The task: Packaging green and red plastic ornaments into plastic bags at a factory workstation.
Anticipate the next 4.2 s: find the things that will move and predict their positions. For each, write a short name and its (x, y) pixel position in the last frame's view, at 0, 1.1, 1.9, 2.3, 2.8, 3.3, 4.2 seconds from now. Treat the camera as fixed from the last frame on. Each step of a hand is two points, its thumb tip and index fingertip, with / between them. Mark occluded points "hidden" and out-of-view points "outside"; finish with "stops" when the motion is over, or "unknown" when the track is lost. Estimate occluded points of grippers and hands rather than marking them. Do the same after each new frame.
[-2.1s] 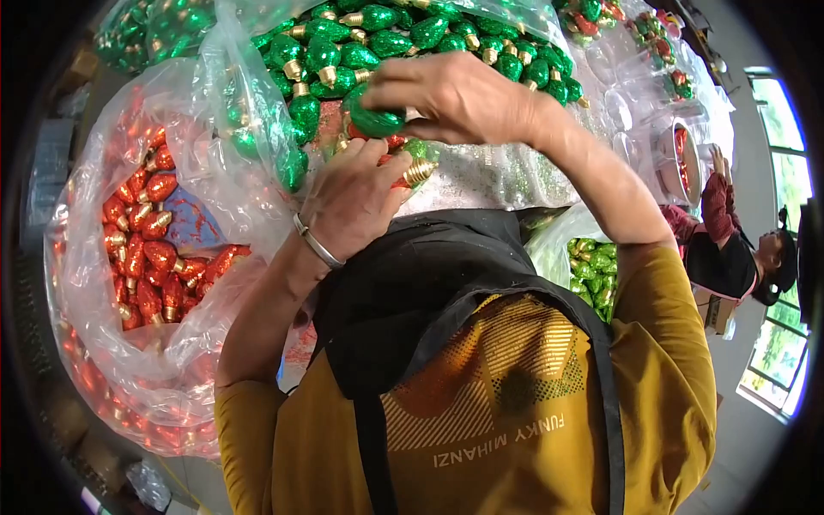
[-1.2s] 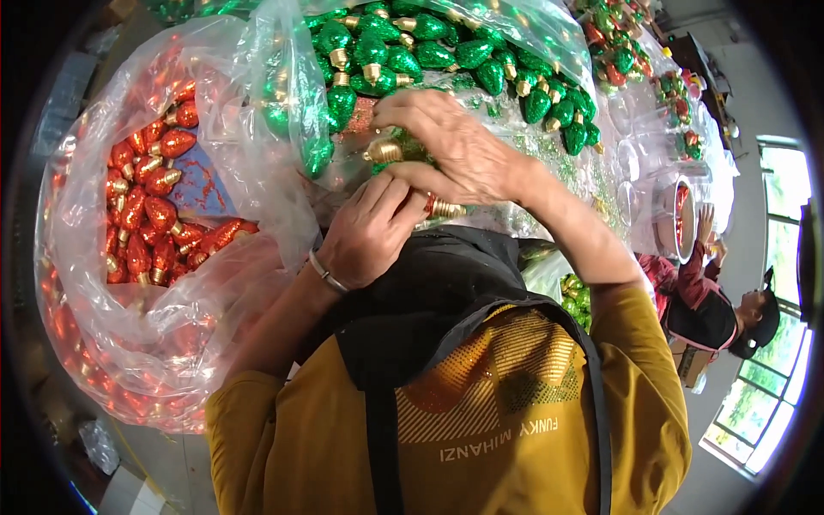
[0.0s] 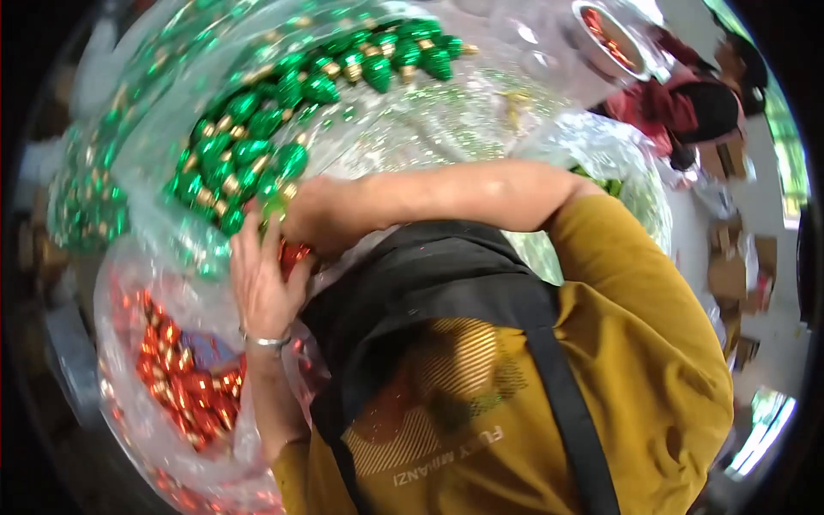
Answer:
clear plastic tub: (286, 245) outside outside outside outside outside hidden
clear plastic tub: hidden outside (474, 7) (471, 72) (386, 177) (364, 179) (364, 179)
red bulb ornament: hidden hidden hidden hidden (172, 360) (170, 279) (201, 244)
left hand: (312, 256)/(284, 205) (182, 307)/(180, 299) (208, 320)/(205, 320) (175, 347)/(175, 348) (195, 359)/(176, 349) (175, 257)/(151, 250) (167, 207)/(140, 198)
right hand: (324, 255)/(314, 241) outside outside (470, 35)/(472, 29) (393, 170)/(377, 158) (613, 168)/(610, 172) (573, 197)/(585, 194)

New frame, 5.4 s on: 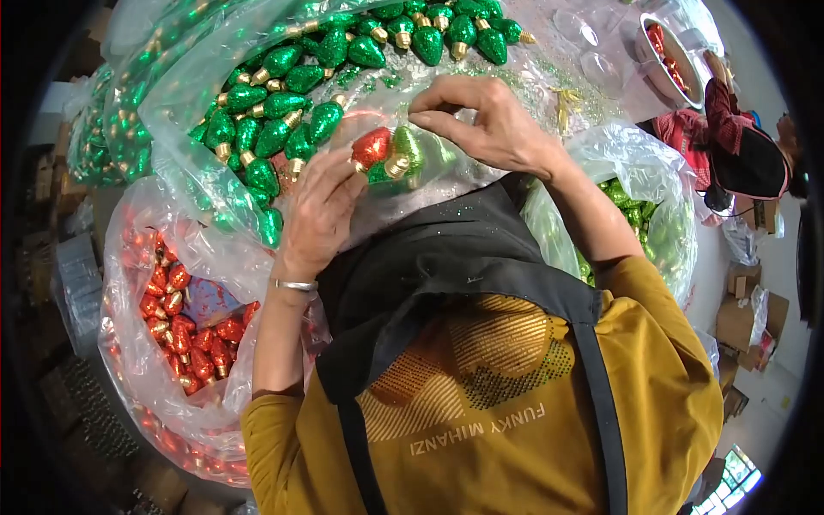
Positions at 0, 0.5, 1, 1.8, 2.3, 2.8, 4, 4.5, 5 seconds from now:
clear plastic tub: (393, 148) (386, 174) (389, 172) (395, 169) (351, 195) (351, 195) (351, 195) (357, 201) (350, 192)
red bulb ornament: (371, 147) (365, 171) (372, 162) (324, 199) stops
red bulb ornament: hidden hidden hidden hidden hidden hidden (351, 186) (384, 208) (395, 193)
dark green bulb ornament: hidden hidden hidden hidden hidden hidden (350, 140) (326, 182) (352, 187)
lime green bulb ornament: hidden hidden hidden hidden hidden hidden (422, 165) (401, 126) (383, 93)
left hand: (350, 190)/(353, 177) (345, 208)/(352, 192) (345, 202)/(355, 184) (346, 206)/(354, 189) (264, 228)/(265, 215) (214, 330)/(203, 325) (358, 204)/(349, 170) (381, 232)/(369, 218) (380, 218)/(372, 217)
right hand: (424, 114)/(423, 102) (384, 164)/(382, 153) (397, 163)/(387, 155) (389, 166)/(399, 146) (564, 199)/(572, 201) (615, 206)/(605, 191) (364, 159)/(356, 119) (352, 189)/(333, 158) (343, 166)/(340, 148)

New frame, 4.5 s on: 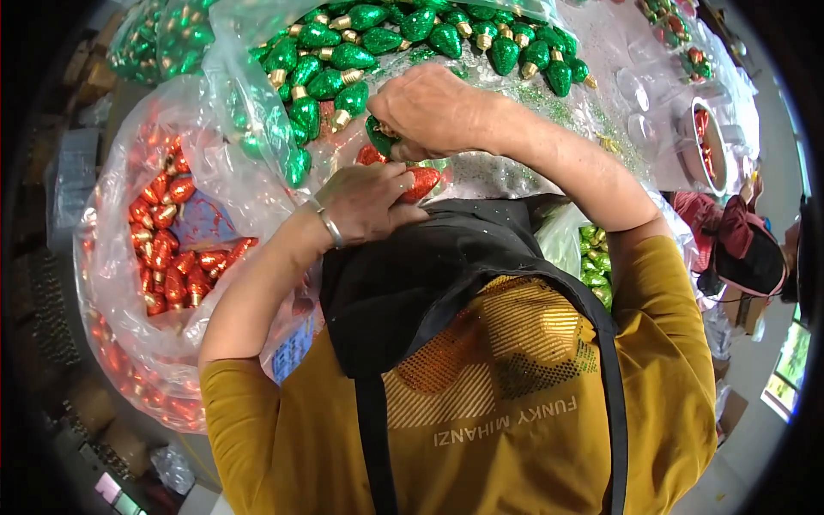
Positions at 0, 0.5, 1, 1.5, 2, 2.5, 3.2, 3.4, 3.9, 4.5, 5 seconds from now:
clear plastic tub: (399, 165) (392, 156) (394, 161) (392, 165) (387, 152) (380, 143) stops
red bulb ornament: (418, 183) (432, 173) (432, 168) (430, 172) (395, 153) stops
dark green bulb ornament: (381, 134) (402, 149) (390, 141) (396, 154) (392, 133) (390, 117) (390, 117) (390, 117) (390, 117) (390, 117) hidden
lime green bulb ornament: (467, 111) (457, 77) (359, 147) (363, 158) (358, 153) stops
red bulb ornament: hidden hidden hidden hidden hidden hidden hidden (176, 177) (324, 110) (369, 103) (356, 106)
lime green bulb ornament: hidden hidden hidden hidden hidden hidden hidden (545, 212) (442, 147) (514, 51) (350, 126)
left hand: (415, 201)/(406, 185) (417, 188)/(408, 185) (413, 191)/(405, 187) (415, 200)/(407, 191) (395, 166)/(407, 126) (381, 120)/(384, 80) (185, 203)/(176, 180) (184, 194)/(168, 177) (322, 137)/(301, 88) (355, 120)/(352, 81) (349, 126)/(347, 94)
right hand: (404, 150)/(397, 114) (399, 127)/(405, 108) (369, 150)/(374, 137) (392, 147)/(380, 137) (625, 201)/(628, 204) (566, 245)/(572, 245) (548, 266)/(539, 246) (531, 233)/(533, 216) (431, 161)/(416, 130) (499, 17)/(502, 22) (356, 86)/(360, 74)

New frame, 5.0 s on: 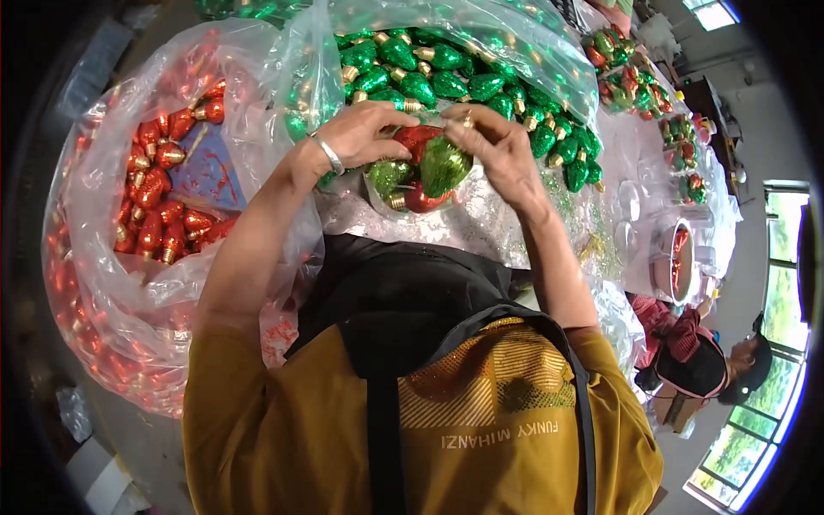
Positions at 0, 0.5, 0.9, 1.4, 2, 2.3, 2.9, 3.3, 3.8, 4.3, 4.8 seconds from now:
clear plastic tub: (412, 180) (423, 181) (410, 178) (409, 176) (407, 178) (399, 177) (408, 154) (443, 163) (687, 185) (662, 125) (632, 111)
red bulb ornament: (415, 139) (427, 143) (413, 141) (411, 141) (408, 135) (405, 135) (428, 123) (470, 149) (682, 157) hidden hidden
lime green bulb ornament: (444, 164) (448, 174) (444, 166) (444, 166) (444, 166) (451, 162) (465, 153) (508, 180) hidden hidden hidden
dark green bulb ornament: hidden hidden (537, 110) (488, 124) (407, 173) (399, 173) (396, 177) (549, 153) (664, 151) hidden hidden
left hand: (402, 155)/(410, 124) (414, 157)/(418, 127) (406, 159)/(410, 123) (400, 150)/(402, 126) (394, 143)/(401, 121) (380, 143)/(393, 119) (402, 159)/(423, 140) (446, 187)/(467, 164) (313, 92)/(323, 69) (275, 122)/(273, 116) (264, 136)/(262, 130)
right hand: (446, 127)/(443, 116) (447, 145)/(456, 124) (519, 106)/(536, 99) (484, 125)/(517, 71) (440, 183)/(452, 163) (433, 179)/(446, 167) (412, 191)/(418, 174) (453, 220)/(462, 206) (654, 179)/(670, 177) (653, 117)/(662, 111) (686, 176)/(690, 167)

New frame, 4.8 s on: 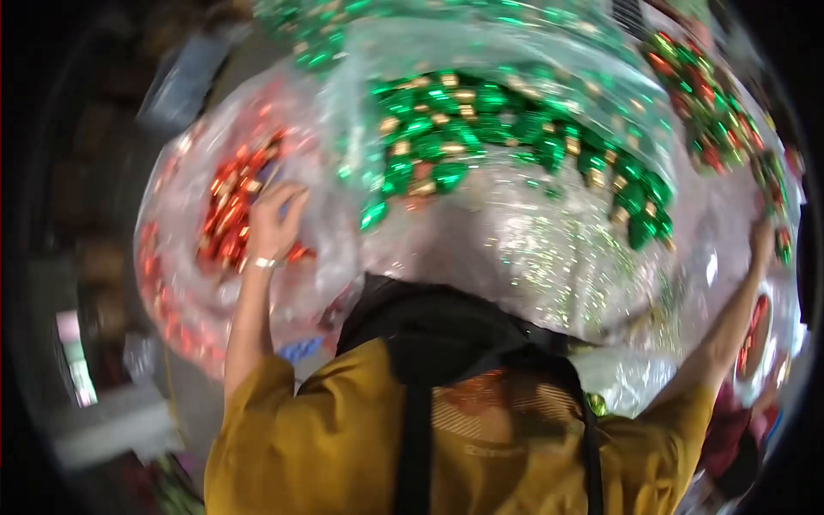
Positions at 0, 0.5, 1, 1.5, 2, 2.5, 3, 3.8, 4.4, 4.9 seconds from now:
clear plastic tub: (744, 238) (545, 280) (518, 270) (511, 259) (518, 258) (470, 252) (469, 242) (469, 242) (469, 242) (481, 255)
plastic bag of red ornaments: (245, 219) (227, 251) (225, 260) (204, 270) (237, 257) (245, 250) stops
red bulb ornament: hidden hidden hidden hidden hidden hidden (268, 187) hidden hidden (464, 266)
dark green bulb ornament: hidden hidden hidden hidden hidden hidden hidden (418, 158) (433, 174) (496, 249)
lime green bulb ornament: hidden hidden hidden hidden hidden hidden hidden hidden (497, 258) (479, 288)
left hand: (299, 197)/(299, 190) (197, 253)/(168, 228) (195, 229)/(192, 224) (82, 276)/(89, 266) (138, 267)/(123, 257) (286, 212)/(268, 205) (281, 187)/(274, 175) (425, 189)/(431, 172) (427, 202)/(427, 162) (475, 256)/(486, 232)
right hand: (760, 217)/(764, 206) (594, 297)/(590, 284) (541, 289)/(544, 269) (534, 265)/(534, 240) (541, 281)/(543, 269) (478, 289)/(477, 278) (649, 392)/(649, 391) (549, 407)/(556, 403) (505, 226)/(540, 203) (506, 294)/(513, 277)

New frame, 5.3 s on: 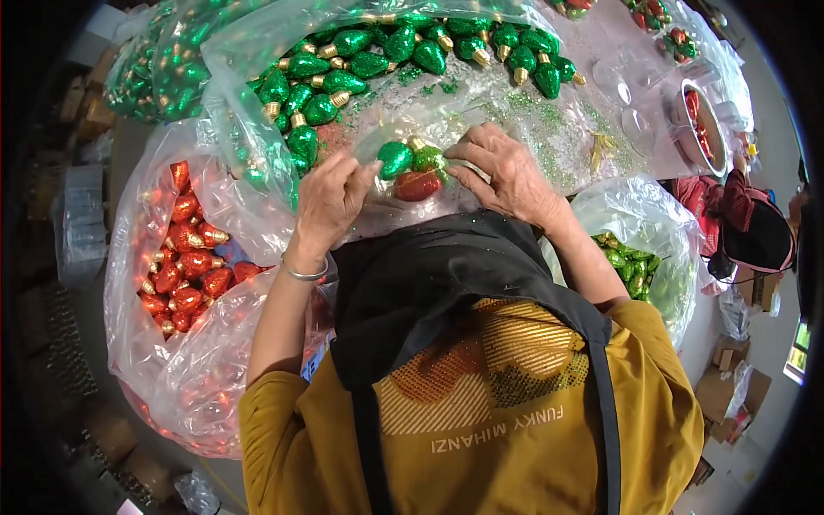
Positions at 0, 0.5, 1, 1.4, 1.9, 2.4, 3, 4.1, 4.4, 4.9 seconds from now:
clear plastic tub: (412, 167) (403, 181) (400, 174) (408, 171) (412, 173) (373, 161) (398, 162) (384, 172) stops
plastic bag of red ornaments: (200, 283) (200, 283) (200, 283) (200, 283) (200, 283) (200, 283) (200, 283) (200, 283) (199, 309) (202, 295)
lime green bulb ornament: (427, 158) (427, 158) (410, 171) (431, 175) (412, 163) (393, 152) stops
lime green bulb ornament: hidden hidden hidden hidden hidden hidden hidden (474, 39) (498, 84) (522, 144)
dark green bulb ornament: hidden hidden hidden hidden hidden hidden hidden hidden (410, 43) (488, 117)
left hand: (374, 169)/(364, 170) (379, 200)/(379, 186) (393, 211)/(385, 214) (402, 209)/(395, 209) (406, 217)/(399, 213) (339, 210)/(336, 202) (396, 149)/(394, 156) (182, 274)/(179, 275) (233, 335)/(226, 334) (264, 280)/(240, 278)
right hand: (457, 171)/(456, 155) (439, 177)/(442, 166) (412, 162)/(408, 162) (449, 164)/(444, 161) (420, 180)/(424, 166) (628, 232)/(633, 239) (570, 271)/(571, 270) (498, 11)/(456, 10) (407, 41)/(397, 25) (482, 125)/(492, 94)

